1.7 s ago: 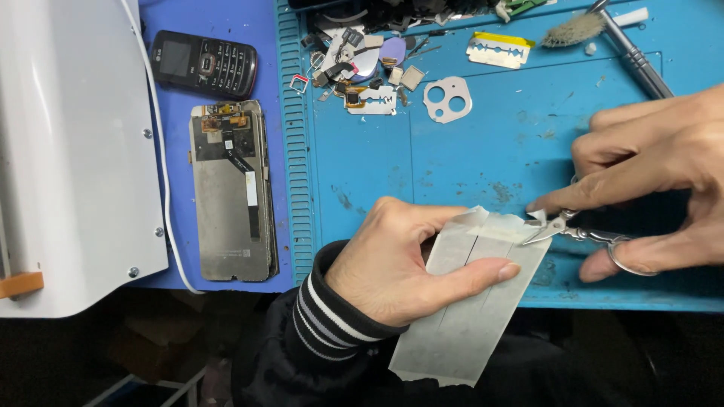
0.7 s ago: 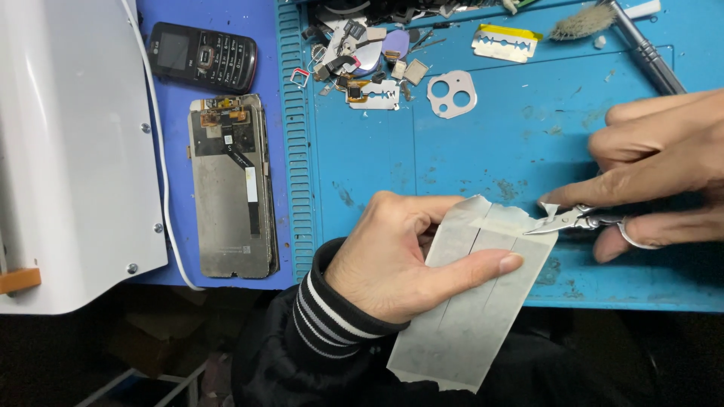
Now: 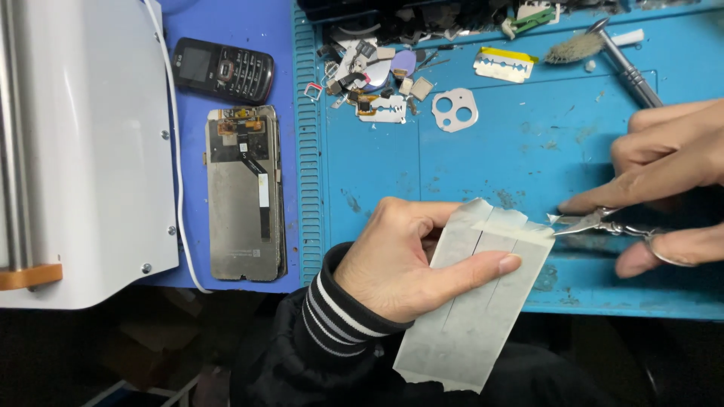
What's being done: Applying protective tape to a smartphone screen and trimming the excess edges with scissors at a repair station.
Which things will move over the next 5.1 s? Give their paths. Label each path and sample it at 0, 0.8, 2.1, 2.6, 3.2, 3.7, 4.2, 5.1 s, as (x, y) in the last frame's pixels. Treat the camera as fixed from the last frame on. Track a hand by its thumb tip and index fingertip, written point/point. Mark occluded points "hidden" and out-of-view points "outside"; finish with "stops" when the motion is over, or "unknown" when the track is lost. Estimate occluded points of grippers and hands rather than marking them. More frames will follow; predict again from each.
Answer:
phone screen covered in masking tape: (474, 297) (471, 307) (473, 322) (478, 325) (475, 307) (475, 303) (480, 302) (480, 319)
small silver scissors: (605, 226) (583, 227) (590, 234) (595, 234) (623, 232) (594, 231) (649, 230) (613, 257)
left hand: (505, 267)/(498, 250) (490, 272)/(491, 252) (502, 305)/(504, 262) (503, 308)/(507, 264) (498, 286)/(494, 247) (500, 285)/(497, 240) (499, 291)/(502, 245) (510, 308)/(511, 276)
right hand: (623, 277)/(572, 220) (588, 273)/(569, 222) (607, 270)/(588, 222) (593, 270)/(576, 213) (628, 276)/(629, 240) (598, 274)/(618, 232) (649, 280)/(657, 229) (633, 322)/(599, 263)

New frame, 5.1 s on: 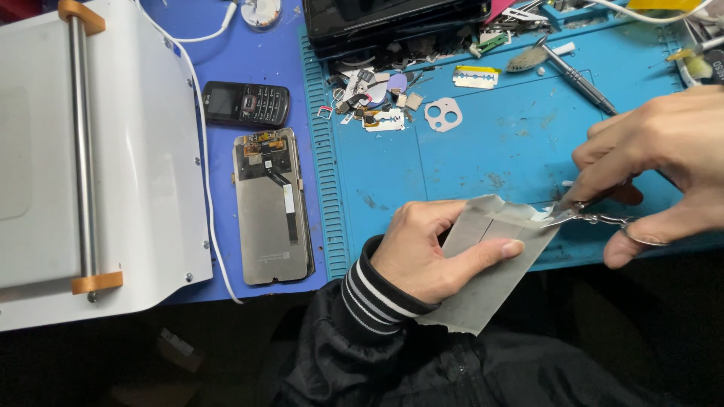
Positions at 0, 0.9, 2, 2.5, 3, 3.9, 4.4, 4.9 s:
phone screen covered in masking tape: (486, 267) (486, 265) (485, 284) (481, 291) (479, 266) (476, 265) (475, 268) (475, 275)
small silver scissors: (588, 217) (582, 216) (604, 195) (595, 215) (585, 202) (573, 200) (551, 202) (545, 207)
left hand: (510, 248)/(506, 227) (510, 245)/(506, 223) (510, 260)/(521, 220) (504, 257)/(522, 221) (503, 237)/(516, 199) (496, 233)/(507, 190) (499, 238)/(511, 196) (501, 246)/(513, 204)
right hand: (617, 269)/(579, 225) (607, 244)/(571, 207) (631, 245)/(583, 206) (616, 268)/(581, 224) (610, 231)/(579, 190) (604, 228)/(571, 187) (575, 229)/(551, 186) (566, 238)/(538, 190)

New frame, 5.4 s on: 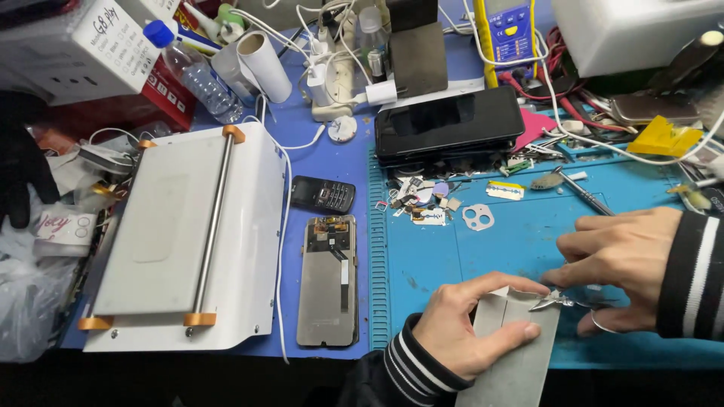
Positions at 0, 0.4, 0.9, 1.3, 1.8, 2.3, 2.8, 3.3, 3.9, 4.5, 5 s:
phone screen covered in masking tape: (508, 357) (509, 361) (508, 363) (507, 363) (508, 364) (507, 365) (508, 365) (509, 362) (508, 355) (504, 351) (501, 341)
small silver scissors: (569, 301) (571, 302) (579, 296) (579, 295) (578, 298) (570, 302) (577, 297) (603, 266) (614, 273) (608, 289) (588, 295)
left hand: (527, 331)/(539, 296) (529, 335)/(540, 299) (529, 335)/(539, 299) (531, 338)/(541, 300) (530, 337)/(541, 298) (530, 338)/(541, 298) (531, 339)/(542, 297) (528, 338)/(540, 274) (529, 332)/(531, 268) (523, 319)/(520, 283) (519, 315)/(516, 273)
right hand: (591, 322)/(560, 287) (592, 340)/(557, 294) (596, 340)/(560, 300) (601, 333)/(561, 304) (591, 341)/(567, 302) (589, 350)/(561, 296) (599, 343)/(563, 302) (625, 312)/(589, 279) (640, 317)/(602, 281) (637, 335)/(600, 295) (613, 336)/(585, 290)

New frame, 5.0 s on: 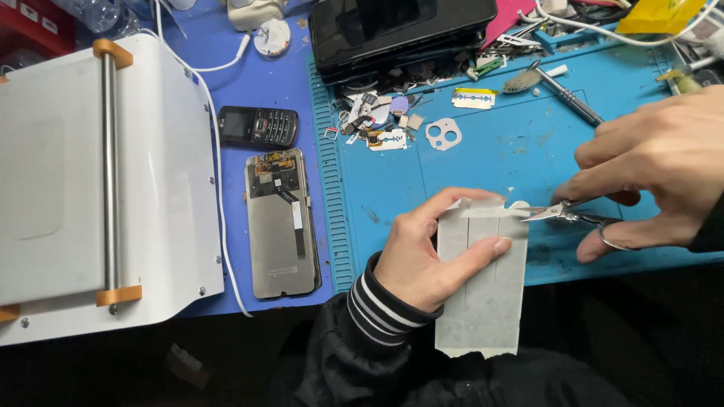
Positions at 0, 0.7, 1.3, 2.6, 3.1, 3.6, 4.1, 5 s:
phone screen covered in masking tape: (481, 279) (484, 282) (483, 288) (497, 311) (496, 311) (484, 302) stops
small silver scissors: (571, 215) (545, 218) (545, 222) (560, 219) (552, 223) (550, 218) (563, 218) (547, 229)
left hand: (501, 250)/(498, 201) (508, 255)/(509, 209) (509, 264)/(511, 217) (521, 287)/(528, 231) (522, 285)/(531, 229) (509, 279)/(514, 220) (509, 273)/(510, 214) (511, 279)/(513, 223)
right hand: (594, 255)/(568, 209) (564, 265)/(557, 208) (568, 271)/(545, 216) (585, 272)/(554, 231) (576, 281)/(550, 232) (582, 268)/(549, 229) (602, 269)/(548, 219) (580, 285)/(556, 226)

